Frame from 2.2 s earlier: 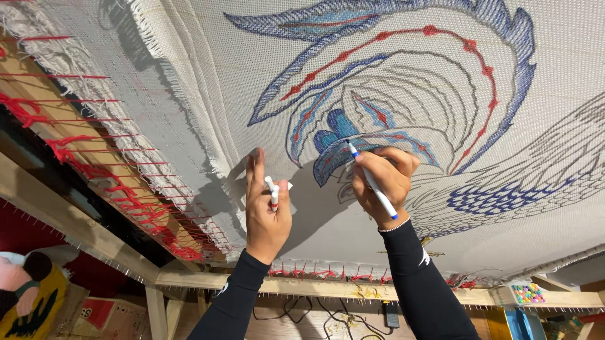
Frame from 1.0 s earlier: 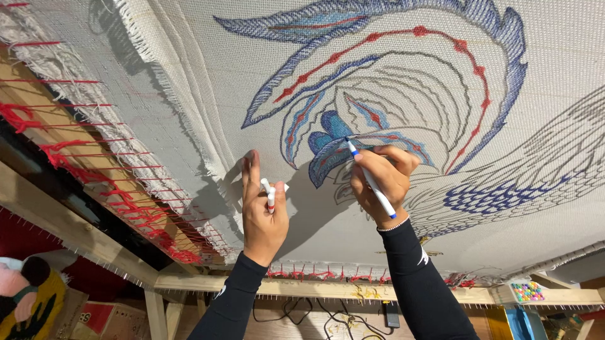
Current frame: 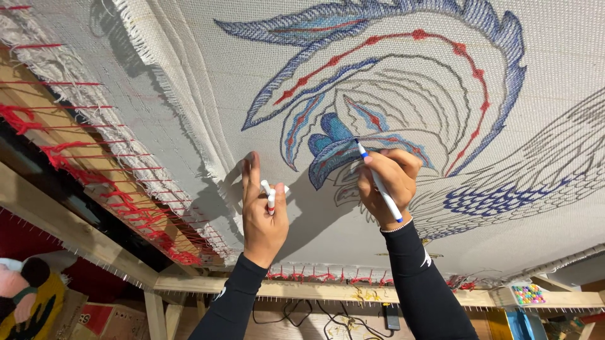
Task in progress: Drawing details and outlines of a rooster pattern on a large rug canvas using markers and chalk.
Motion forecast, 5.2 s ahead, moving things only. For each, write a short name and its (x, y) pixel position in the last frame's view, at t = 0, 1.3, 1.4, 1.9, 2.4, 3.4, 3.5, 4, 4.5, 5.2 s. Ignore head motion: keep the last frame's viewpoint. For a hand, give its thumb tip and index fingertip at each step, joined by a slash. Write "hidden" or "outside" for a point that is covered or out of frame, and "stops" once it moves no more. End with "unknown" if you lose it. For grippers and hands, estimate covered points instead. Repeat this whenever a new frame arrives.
white marker with blue tip: (379, 181) (380, 183) (384, 181) (380, 182) (379, 182) (423, 200) (438, 206) (484, 216) (475, 186) (454, 154)
bunch of white markers: (270, 194) (270, 194) (270, 194) (270, 195) (268, 196) (267, 200) (266, 201) (285, 203) (291, 182) (291, 154)
left hand: (282, 188)/(276, 212) (282, 188)/(277, 214) (282, 188)/(276, 215) (283, 189)/(277, 213) (281, 190)/(273, 216) (279, 194)/(277, 215) (279, 193)/(281, 208) (297, 194)/(297, 179) (300, 172)/(305, 163) (303, 146)/(314, 154)
right hand: (360, 166)/(368, 158) (362, 166)/(368, 158) (367, 165)/(373, 157) (362, 166)/(369, 158) (358, 168)/(366, 159) (410, 179)/(418, 171) (426, 188)/(435, 178) (476, 200)/(475, 195) (466, 171)/(461, 166) (448, 143)/(442, 139)

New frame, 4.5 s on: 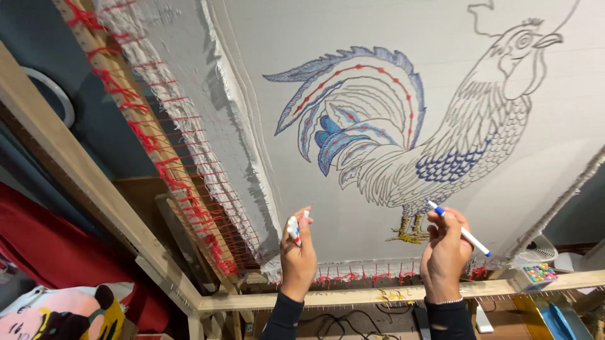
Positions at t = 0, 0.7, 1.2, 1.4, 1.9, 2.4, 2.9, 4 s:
white marker with blue tip: (460, 229) (440, 199) (443, 196) (447, 194) (457, 185) (439, 146) (420, 144) (408, 145)
bunch of white markers: (295, 229) (295, 203) (293, 195) (294, 193) (297, 192) (295, 181) (302, 168) (289, 174)
left hand: (303, 221)/(307, 211) (305, 197)/(315, 201) (303, 185)/(319, 192) (303, 183)/(314, 193) (304, 182)/(312, 186) (306, 170)/(314, 175) (315, 158)/(321, 149) (296, 164)/(301, 168)
right hand: (451, 216)/(447, 211) (434, 189)/(429, 185) (437, 184)/(430, 180) (442, 182)/(435, 179) (452, 174)/(445, 171) (427, 140)/(425, 133) (403, 140)/(401, 132) (378, 139)/(387, 121)

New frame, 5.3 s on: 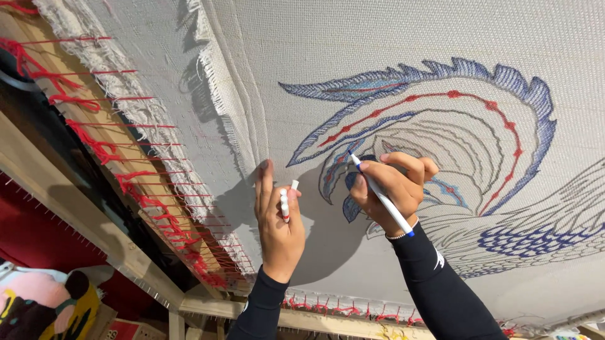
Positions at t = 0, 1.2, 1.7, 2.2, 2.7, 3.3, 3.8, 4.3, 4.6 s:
white marker with blue tip: (382, 195) (419, 195) (393, 191) (385, 188) (385, 187) (384, 188) stops
bunch of white markers: (285, 203) (276, 194) (298, 183) (303, 185) stops
left hand: (292, 192)/(294, 197) (282, 181)/(284, 181) (303, 173)/(305, 170) (309, 174)/(309, 174) stops
right hand: (361, 173)/(365, 168) (410, 172)/(419, 166) (384, 168)/(394, 163) (376, 169)/(385, 163) (376, 167)/(386, 159) (375, 167)/(384, 161) (374, 170)/(382, 163) stops

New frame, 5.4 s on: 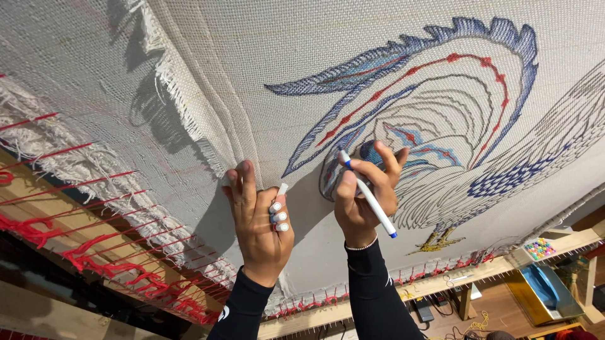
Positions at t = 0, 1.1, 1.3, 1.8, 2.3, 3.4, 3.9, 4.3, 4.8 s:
white marker with blue tip: (368, 194) (363, 200) (361, 199) (365, 200) (356, 204) (361, 208) (357, 212) (360, 211) (357, 214)
right hand: (350, 174)/(353, 164) (346, 182)/(347, 173) (343, 181)/(344, 172) (347, 183)/(349, 174) (337, 186)/(338, 178) (341, 194)/(343, 183) (338, 195)/(338, 187) (341, 196)/(343, 187) (338, 198)/(338, 192)

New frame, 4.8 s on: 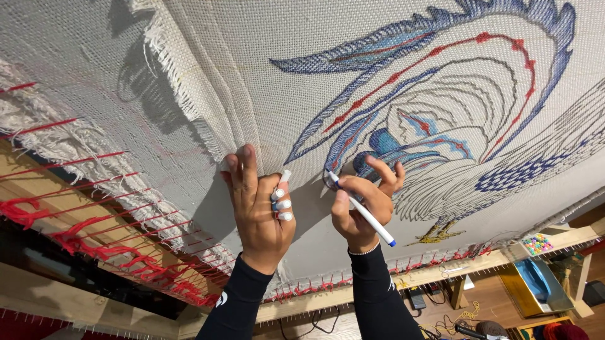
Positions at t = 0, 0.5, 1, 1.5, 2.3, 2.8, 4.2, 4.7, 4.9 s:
white marker with blue tip: (361, 208) (359, 210) (362, 209) (360, 213) (359, 212) (362, 214) (369, 217) stops
right hand: (342, 190)/(342, 184) (337, 191)/(339, 185) (343, 192)/(344, 184) (339, 197)/(342, 189) (339, 197)/(342, 191) (341, 198)/(343, 192) (348, 203)/(349, 197) stops

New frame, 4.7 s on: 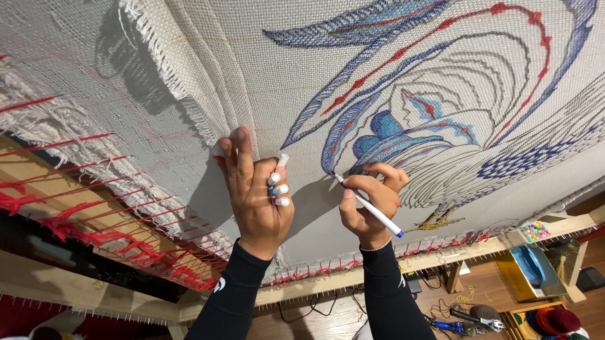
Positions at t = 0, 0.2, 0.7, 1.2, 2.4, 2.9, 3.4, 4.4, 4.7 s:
white marker with blue tip: (368, 205) (369, 205) (371, 205) (370, 204) (371, 200) (374, 200) (374, 197) (378, 193) (377, 192)
right hand: (346, 190)/(347, 184) (346, 190)/(347, 185) (349, 190)/(349, 185) (349, 188)/(350, 182) (349, 183)/(350, 177) (352, 184)/(353, 177) (352, 180)/(353, 174) (355, 177)/(356, 170) (354, 175)/(356, 169)

